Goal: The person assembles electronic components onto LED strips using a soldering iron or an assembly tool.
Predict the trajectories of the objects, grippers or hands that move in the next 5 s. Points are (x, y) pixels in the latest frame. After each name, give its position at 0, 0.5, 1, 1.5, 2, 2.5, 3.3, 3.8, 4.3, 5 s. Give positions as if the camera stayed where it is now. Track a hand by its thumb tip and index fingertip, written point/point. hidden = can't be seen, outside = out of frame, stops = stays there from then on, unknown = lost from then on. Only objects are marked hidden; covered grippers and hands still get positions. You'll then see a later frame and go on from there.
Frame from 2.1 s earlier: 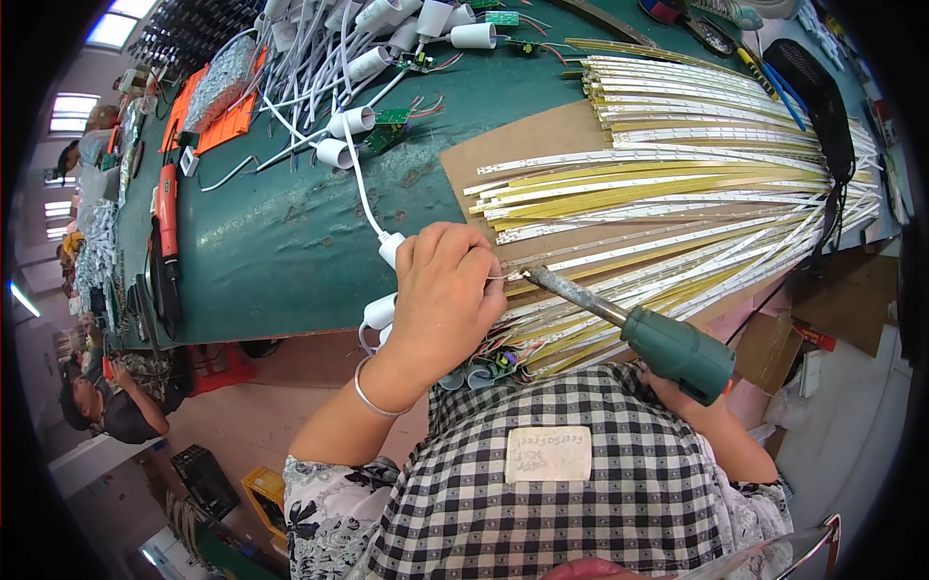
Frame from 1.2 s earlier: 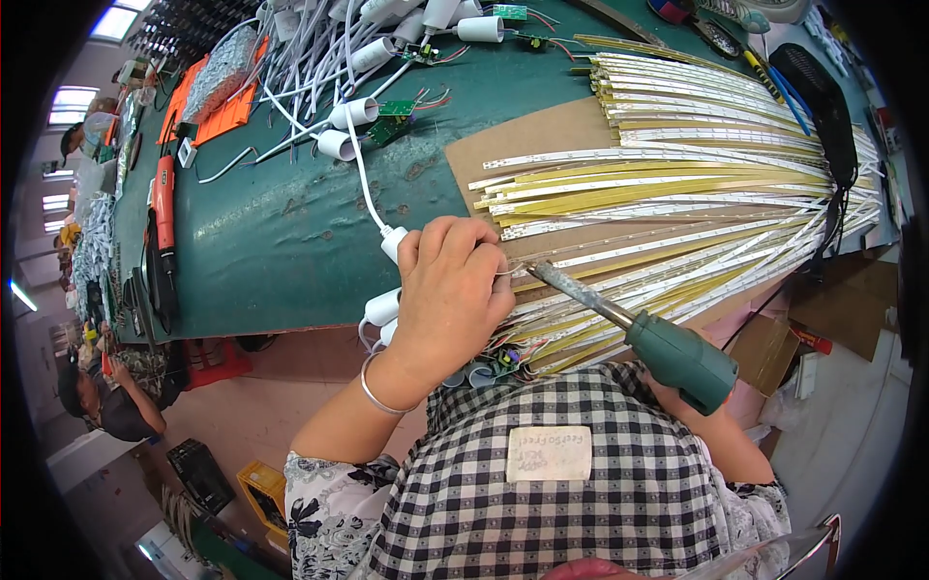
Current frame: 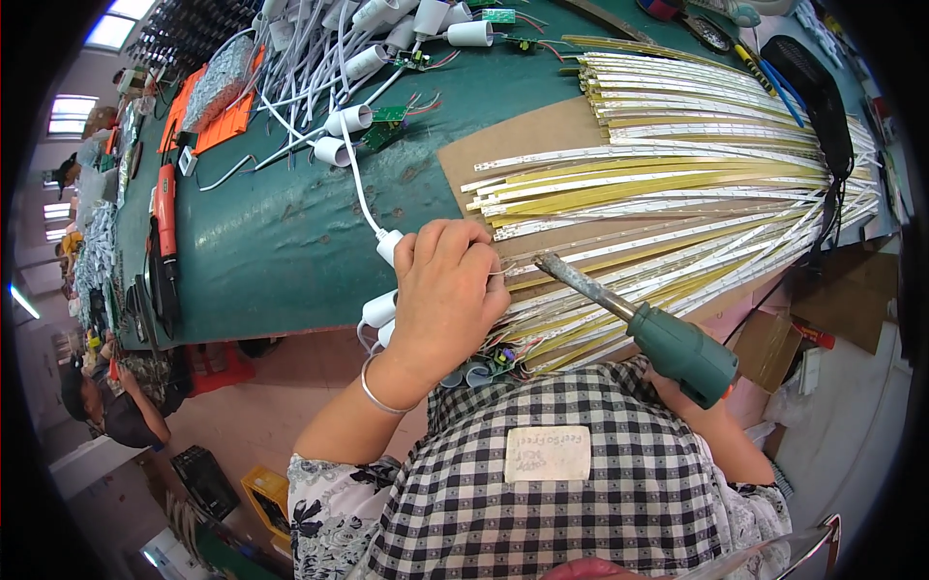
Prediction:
green soldering gun: (666, 345) (663, 342) (659, 346) (653, 344) (655, 349) (645, 345) (666, 346) stops

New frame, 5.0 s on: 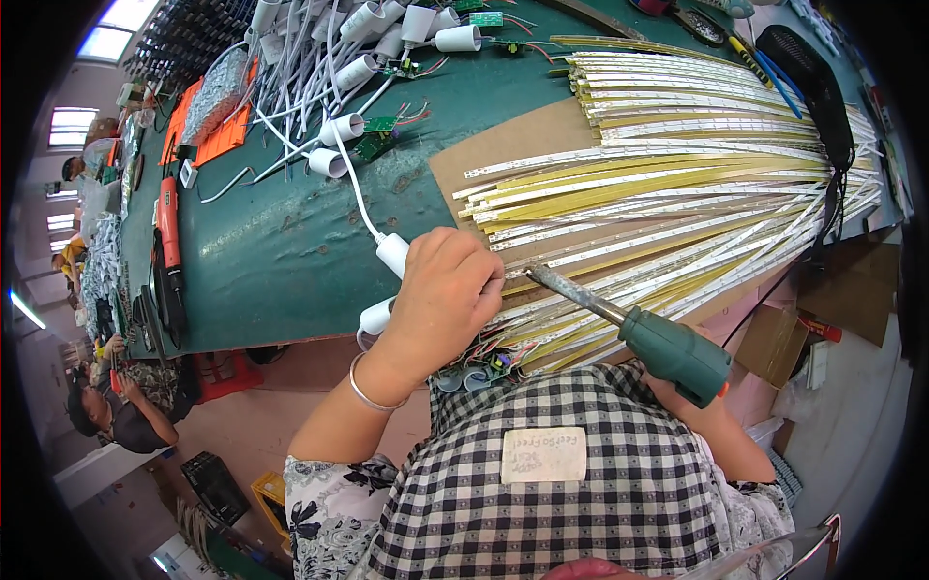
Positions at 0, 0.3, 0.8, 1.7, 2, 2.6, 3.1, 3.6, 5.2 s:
green soldering gun: (660, 345) (653, 348) (655, 350) (676, 340) (678, 335) (689, 330) (720, 300) (724, 299) (688, 315)
white socket with cable and circuit board: (395, 255) (397, 253) (396, 254) (390, 252) (393, 258) (407, 269) (387, 307) (384, 320) hidden
white socket with cable and circuit board: (341, 130) (341, 130) (341, 130) (341, 130) (341, 130) (341, 130) (341, 130) hidden (401, 198)
left hand: (491, 281)/(491, 276) (491, 282)/(493, 274) (490, 282)/(491, 277) (487, 279)/(489, 275) (492, 288)/(493, 285) (387, 265)/(417, 239) (323, 331)/(329, 312) (390, 137)/(382, 103) (479, 266)/(476, 261)
right hand: (642, 376)/(639, 347) (636, 373)/(629, 346) (633, 374)/(627, 347) (648, 363)/(647, 339) (649, 363)/(649, 338) (654, 361)/(658, 335) (689, 338)/(695, 290) (696, 332)/(702, 285) (664, 351)/(668, 305)

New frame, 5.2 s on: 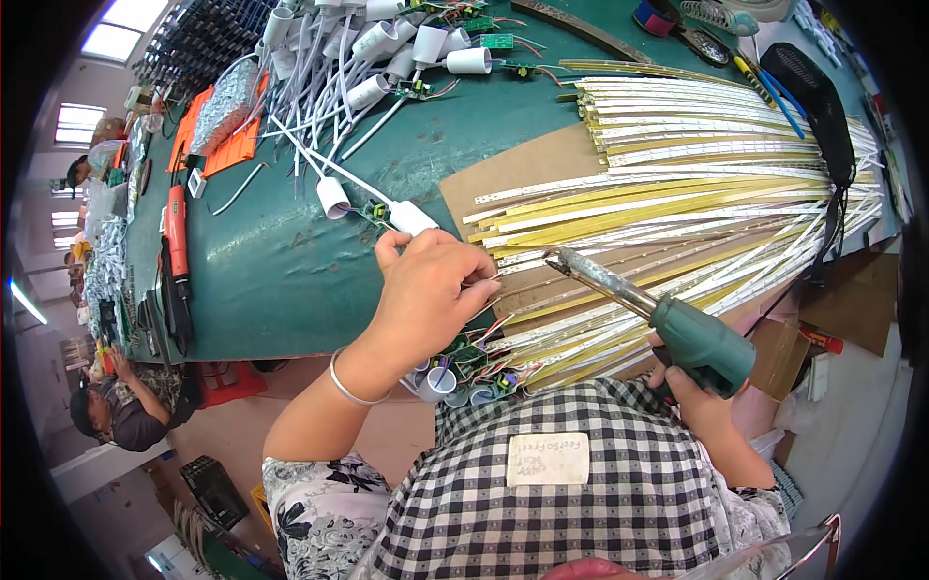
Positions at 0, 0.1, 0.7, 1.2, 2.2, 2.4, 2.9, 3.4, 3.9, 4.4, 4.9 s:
green soldering gun: (688, 335) (685, 336) (678, 344) (653, 348) (645, 345) (660, 344) (639, 341) (665, 345) (649, 341) stops
right hand: (664, 370)/(668, 325) (662, 373)/(665, 330) (650, 380)/(655, 346) (640, 381)/(637, 350) (634, 371)/(631, 346) (639, 371)/(639, 345) (629, 371)/(625, 344) (642, 375)/(643, 347) (632, 377)/(635, 343) stops

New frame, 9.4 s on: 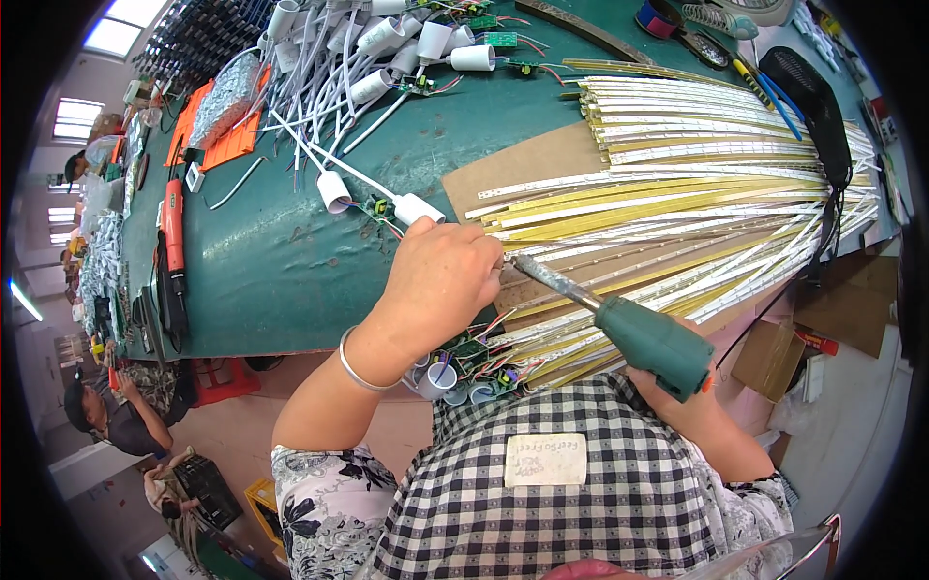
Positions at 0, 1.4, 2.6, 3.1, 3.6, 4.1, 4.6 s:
green soldering gun: (640, 336) (847, 209) (787, 233) (687, 322) (660, 327) (694, 309) (885, 181)
left hand: (485, 271)/(483, 271) (481, 267)/(472, 266) (458, 280)/(467, 254) (488, 273)/(487, 272) (488, 274)/(487, 277) (487, 273)/(484, 275) (483, 264)/(475, 268)
right hand: (628, 367)/(628, 337) (818, 225)/(816, 200) (768, 259)/(766, 226) (669, 362)/(669, 307) (640, 369)/(643, 334) (670, 351)/(675, 309) (861, 180)/(853, 157)

